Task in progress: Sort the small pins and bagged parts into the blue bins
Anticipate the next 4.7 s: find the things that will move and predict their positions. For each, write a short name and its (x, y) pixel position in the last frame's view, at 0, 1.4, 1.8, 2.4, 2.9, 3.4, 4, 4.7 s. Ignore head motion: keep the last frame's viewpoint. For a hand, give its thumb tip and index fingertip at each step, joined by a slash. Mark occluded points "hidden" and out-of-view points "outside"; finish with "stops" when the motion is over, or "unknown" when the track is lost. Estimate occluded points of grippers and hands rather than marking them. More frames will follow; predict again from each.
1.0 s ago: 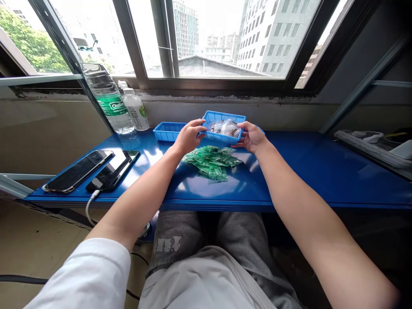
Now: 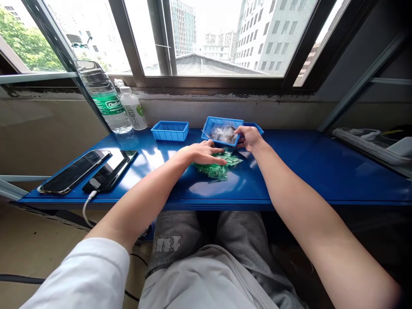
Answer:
blue plastic bin: (223, 131) (217, 135) (215, 138) (214, 147) (219, 131) (215, 118) (207, 127) (208, 130)
bunch of clear bags of parts: (223, 134) (216, 145) (216, 149) (217, 151) stops
left hand: (229, 163)/(224, 150) (195, 126)/(197, 122) (204, 128)/(199, 131) (203, 131)/(197, 138) (197, 126)/(202, 127) (195, 122)/(193, 131) (193, 130)/(192, 132) (197, 134)/(196, 130)
right hand: (235, 132)/(236, 132) (231, 145)/(227, 127) (231, 140)/(226, 131) (224, 152)/(218, 137) (231, 133)/(228, 129) (244, 107)/(230, 119) (219, 141)/(217, 132) (214, 137)/(216, 134)

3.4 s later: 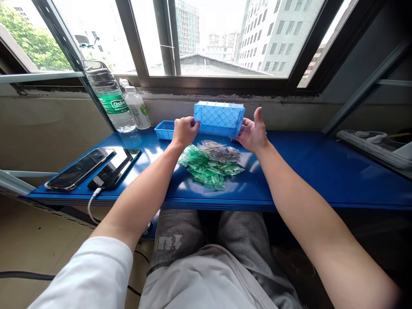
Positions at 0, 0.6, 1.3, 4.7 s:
blue plastic bin: (219, 118) (211, 127) (211, 130) (205, 129)
blue plastic bin: (258, 129) (258, 129) (258, 129) (225, 126)
left hand: (199, 122)/(196, 130) (196, 129)/(195, 131) (200, 134)/(199, 129) (205, 132)/(199, 141)
right hand: (248, 108)/(233, 120) (222, 142)/(220, 132) (217, 138)/(219, 134) (237, 131)/(243, 118)

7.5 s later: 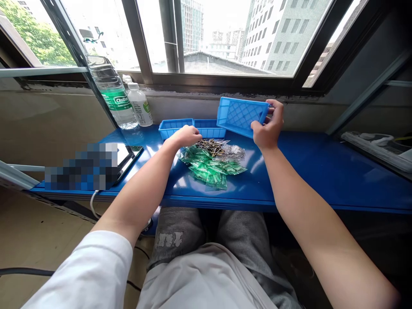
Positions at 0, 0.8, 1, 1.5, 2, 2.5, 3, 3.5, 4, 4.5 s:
blue plastic bin: (243, 117) (254, 133) (252, 132) (248, 130) (247, 131) (246, 130) (246, 129) (245, 129) (248, 130) (248, 130)
left hand: (198, 137)/(196, 143) (201, 133)/(201, 128) (200, 133)/(200, 128) (200, 133)/(203, 129) (200, 133)/(204, 130) (185, 129)/(187, 129) (183, 130)/(185, 130) (184, 127)/(187, 123) (199, 139)/(206, 139) (201, 142)/(207, 143)
right hand: (253, 122)/(264, 102) (262, 127)/(270, 123) (254, 128)/(258, 124) (239, 139)/(240, 132) (236, 142)/(236, 133) (247, 135)/(246, 131) (244, 133)/(245, 130) (245, 130)/(244, 126) (223, 143)/(220, 139) (216, 148)/(213, 147)

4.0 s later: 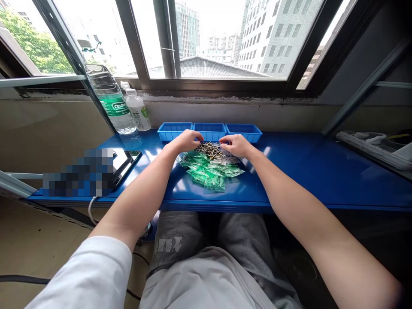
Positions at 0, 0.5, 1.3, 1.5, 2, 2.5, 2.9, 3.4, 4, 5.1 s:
small metal pin: hidden hidden hidden hidden (219, 143) (214, 139) (215, 134) (222, 132) hidden hidden
left hand: (197, 142)/(203, 142) (199, 145)/(205, 147) (195, 144)/(198, 145) (194, 144)/(197, 144) (194, 145)/(196, 146) (206, 138)/(208, 142) (210, 138)/(206, 146) (208, 140)/(209, 141) (209, 147)/(210, 148) (210, 150)/(212, 151)
right hand: (221, 145)/(217, 142) (214, 151)/(211, 150) (217, 151)/(215, 153) (216, 151)/(215, 153) (224, 144)/(222, 147) (219, 136)/(218, 138) (218, 136)/(215, 130) (222, 138)/(218, 128) (235, 140)/(241, 127) (219, 145)/(216, 145)

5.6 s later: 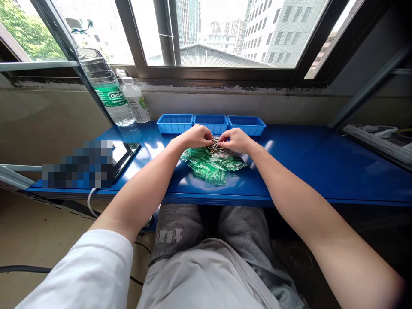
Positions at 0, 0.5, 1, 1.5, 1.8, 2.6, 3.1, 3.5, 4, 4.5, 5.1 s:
small metal pin: (216, 142) (215, 133) (213, 129) (217, 125) hidden hidden hidden hidden hidden hidden hidden
left hand: (210, 143)/(210, 145) (213, 131)/(212, 133) (214, 129)/(212, 120) (216, 131)/(214, 121) (211, 130)/(210, 121) (174, 126)/(171, 124) (133, 156)/(117, 154) (134, 155)/(111, 147) (112, 149)/(112, 143) (171, 144)/(167, 140) (134, 154)/(105, 148)
right hand: (219, 144)/(218, 147) (218, 138)/(214, 135) (217, 141)/(208, 126) (221, 136)/(216, 120) (239, 130)/(248, 114) (239, 128)/(247, 117) (236, 125)/(242, 112) (234, 127)/(239, 113) (235, 127)/(238, 115) (234, 127)/(234, 118) (235, 126)/(235, 117)

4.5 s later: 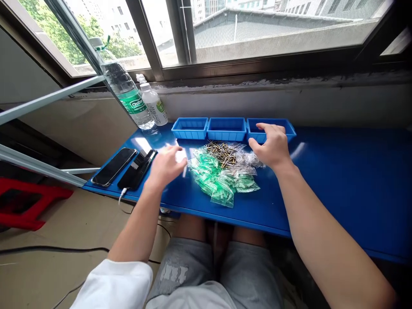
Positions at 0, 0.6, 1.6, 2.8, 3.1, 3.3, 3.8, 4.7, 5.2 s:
left hand: (182, 156)/(179, 149) (151, 161)/(130, 155) (113, 192)/(117, 188) (219, 146)/(220, 149) (220, 148)/(222, 151) (221, 148)/(223, 150) (222, 147)/(225, 149) (197, 147)/(196, 145) (132, 191)/(127, 184)
right hand: (251, 138)/(253, 125) (252, 138)/(254, 124) (249, 139)/(253, 125) (231, 154)/(230, 149) (231, 155)/(231, 158) (231, 154)/(232, 159) (232, 148)/(234, 153) (235, 143)/(238, 148) (236, 143)/(237, 148)

